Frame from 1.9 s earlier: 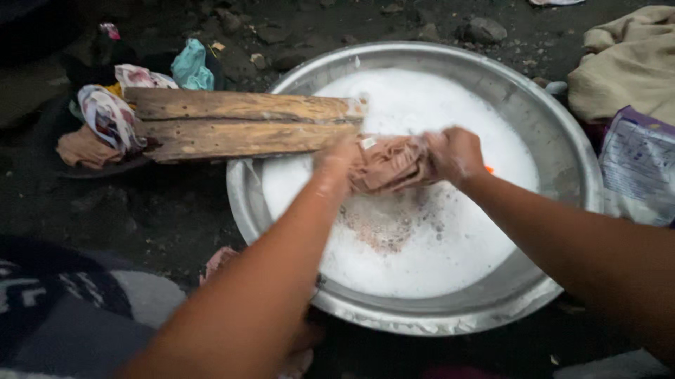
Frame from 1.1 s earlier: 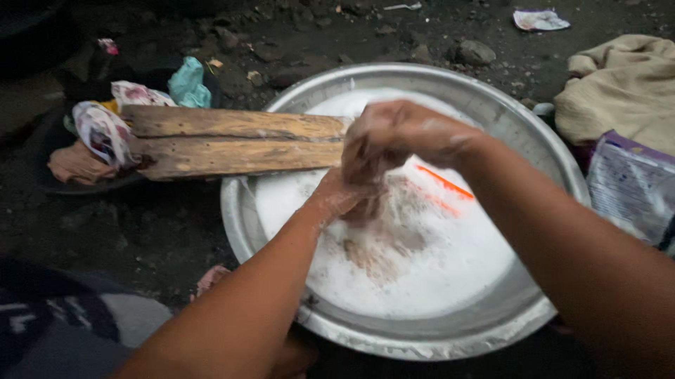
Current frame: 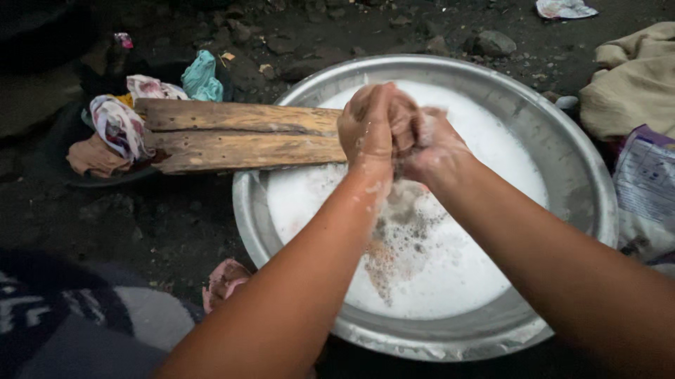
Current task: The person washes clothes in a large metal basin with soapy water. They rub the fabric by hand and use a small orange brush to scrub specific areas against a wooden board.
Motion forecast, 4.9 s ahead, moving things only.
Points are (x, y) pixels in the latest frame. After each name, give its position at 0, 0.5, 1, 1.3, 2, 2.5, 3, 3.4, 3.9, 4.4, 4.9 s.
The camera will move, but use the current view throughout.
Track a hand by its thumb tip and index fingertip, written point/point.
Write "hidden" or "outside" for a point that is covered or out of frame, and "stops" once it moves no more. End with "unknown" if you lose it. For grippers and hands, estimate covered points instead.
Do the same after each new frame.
pinkish-brown garment: (401, 124) (381, 115) (404, 127) (417, 96) (347, 100) (372, 184) (385, 161) (321, 68) (163, 63) (167, 57) (167, 57)
light tan garment: (380, 263) (380, 263) (380, 263) (380, 263) (380, 263) (380, 263) (380, 263) (380, 263) (380, 263) (380, 263) (386, 180)
left hand: (391, 86)/(386, 94) (364, 78)/(378, 86) (424, 62)/(418, 65) (405, 26)/(386, 30) (391, 86)/(405, 101) (400, 210)/(392, 215) (414, 178)/(398, 190) (287, 67)/(307, 90) (111, 43)/(141, 48) (369, 192)/(369, 185) (404, 155)/(393, 162)
right hand: (403, 99)/(392, 96) (390, 95)/(387, 110) (403, 72)/(343, 102) (424, 55)/(400, 54) (324, 134)/(323, 122) (336, 243)/(337, 235) (358, 217)/(357, 210) (339, 121)/(337, 72) (398, 187)/(391, 163) (418, 253)/(402, 240) (393, 211)/(385, 192)

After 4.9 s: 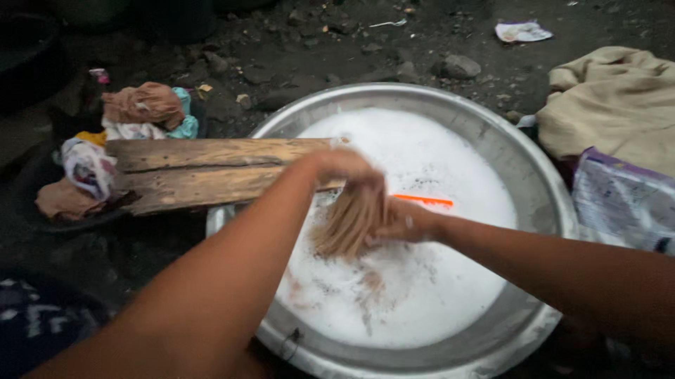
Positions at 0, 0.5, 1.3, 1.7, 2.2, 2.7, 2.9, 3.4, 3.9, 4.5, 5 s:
light tan garment: (351, 219) (359, 164) (389, 206) (354, 226) (333, 252) (352, 222) (363, 219) (346, 236) (352, 231) (346, 227) (375, 246)
left hand: (380, 183)/(371, 189) (316, 92)/(337, 97) (367, 141)/(384, 159) (353, 202)/(344, 225) (345, 198)/(346, 205) (374, 177)/(382, 188) (372, 183)/(373, 191) (370, 227)/(376, 233) (378, 191)/(390, 193) (349, 220)/(354, 223) (382, 184)/(390, 185)
right hand: (372, 239)/(365, 219) (337, 99)/(350, 97) (404, 148)/(419, 164) (385, 244)/(394, 226) (296, 246)/(293, 214) (356, 165)/(364, 175) (397, 195)/(415, 208) (378, 258)/(376, 244) (331, 177)/(341, 180) (381, 257)/(384, 249) (350, 164)/(356, 170)

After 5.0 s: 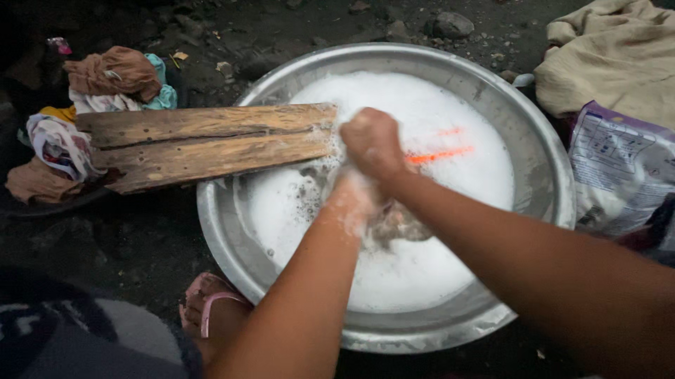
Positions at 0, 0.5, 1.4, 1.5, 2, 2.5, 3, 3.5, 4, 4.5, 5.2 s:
light tan garment: (385, 211) (357, 204) (384, 189) (373, 199) (349, 173) (394, 175) (373, 150) (354, 206) (361, 161) (330, 172) (327, 162)
left hand: (379, 152)/(387, 153) (361, 210)/(354, 210) (374, 162)/(373, 174) (367, 187)/(362, 197) (325, 132)/(354, 145) (372, 162)/(385, 173) (394, 107)/(405, 118) (322, 127)/(326, 145) (393, 118)/(388, 139) (301, 131)/(335, 148) (363, 137)/(379, 151)
right hand: (346, 131)/(353, 138) (400, 217)/(405, 219) (419, 173)/(433, 186) (413, 201)/(428, 210) (283, 170)/(291, 163) (417, 127)/(413, 133) (380, 57)/(332, 95) (329, 193)/(341, 193) (390, 113)/(342, 148) (369, 156)/(378, 165) (373, 112)/(382, 127)

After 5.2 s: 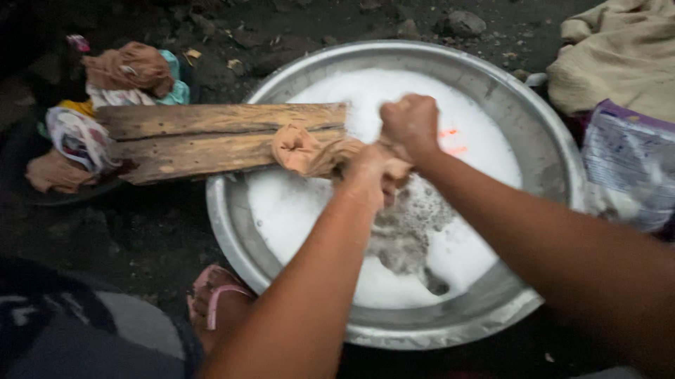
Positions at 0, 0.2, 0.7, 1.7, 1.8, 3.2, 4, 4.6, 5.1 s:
light tan garment: (340, 158) (363, 171) (314, 182) (341, 198) (315, 190) (365, 179) (377, 145) (383, 209) (384, 172)
left hand: (376, 133)/(392, 148) (374, 151)/(376, 162) (366, 162)/(375, 166) (364, 206)/(361, 212) (364, 184)/(357, 188) (357, 135)/(375, 140) (426, 169)/(425, 173) (367, 98)/(356, 124) (392, 119)/(394, 138)
right hand: (386, 109)/(396, 124) (424, 166)/(444, 177) (335, 208)/(338, 199) (388, 231)/(389, 219) (337, 232)/(334, 213) (326, 151)/(338, 150) (374, 68)/(342, 111) (345, 188)/(347, 198) (370, 106)/(371, 131)

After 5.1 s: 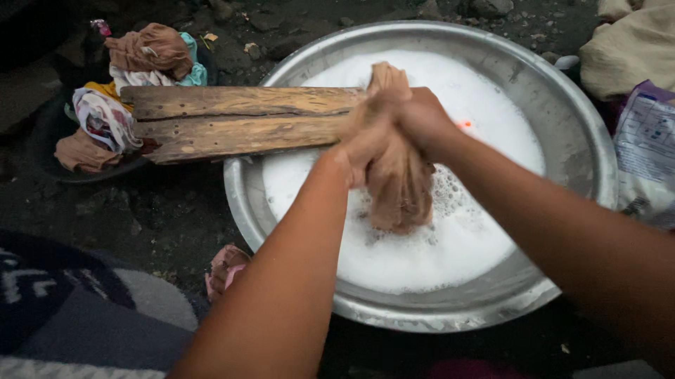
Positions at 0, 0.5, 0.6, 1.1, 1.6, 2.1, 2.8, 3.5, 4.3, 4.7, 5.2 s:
light tan garment: (394, 158) (387, 175) (388, 175) (372, 141) (352, 139) (349, 125) (363, 165) (384, 150) (368, 182) (337, 143) (366, 151)
left hand: (405, 102)/(405, 124) (391, 90)/(399, 101) (382, 95)/(386, 108) (372, 91)/(403, 115) (317, 108)/(338, 104) (363, 116)/(370, 134) (386, 160)/(361, 151) (404, 123)/(379, 109) (384, 186)/(381, 217) (363, 139)/(374, 138) (402, 139)/(397, 141)
right hand: (382, 89)/(383, 116) (366, 167)/(354, 170) (362, 173)/(358, 165) (381, 108)/(382, 116) (396, 118)/(401, 144) (290, 171)/(311, 160) (433, 169)/(447, 171) (316, 130)/(326, 129) (432, 211)/(452, 217) (297, 185)/(319, 174) (394, 126)/(402, 138)

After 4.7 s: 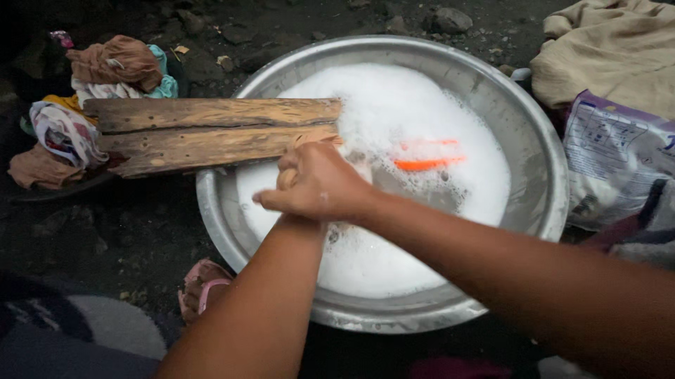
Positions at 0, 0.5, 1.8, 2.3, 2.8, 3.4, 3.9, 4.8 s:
light tan garment: (311, 153) (340, 160) (361, 192) (320, 175) (363, 191) (368, 170) (386, 180) (352, 195)
left hand: (337, 149)/(347, 148) (374, 148)/(369, 150) (364, 177)/(356, 169) (361, 168)/(351, 159) (369, 181)/(361, 175) (365, 147)/(362, 146) (382, 189)/(378, 194) (319, 110)/(331, 128)
right hand: (273, 195)/(294, 183) (366, 136)/(374, 147) (397, 182)/(412, 196) (289, 177)/(296, 175) (396, 181)/(410, 194) (298, 151)/(310, 157) (416, 131)/(405, 139) (327, 195)/(336, 193)

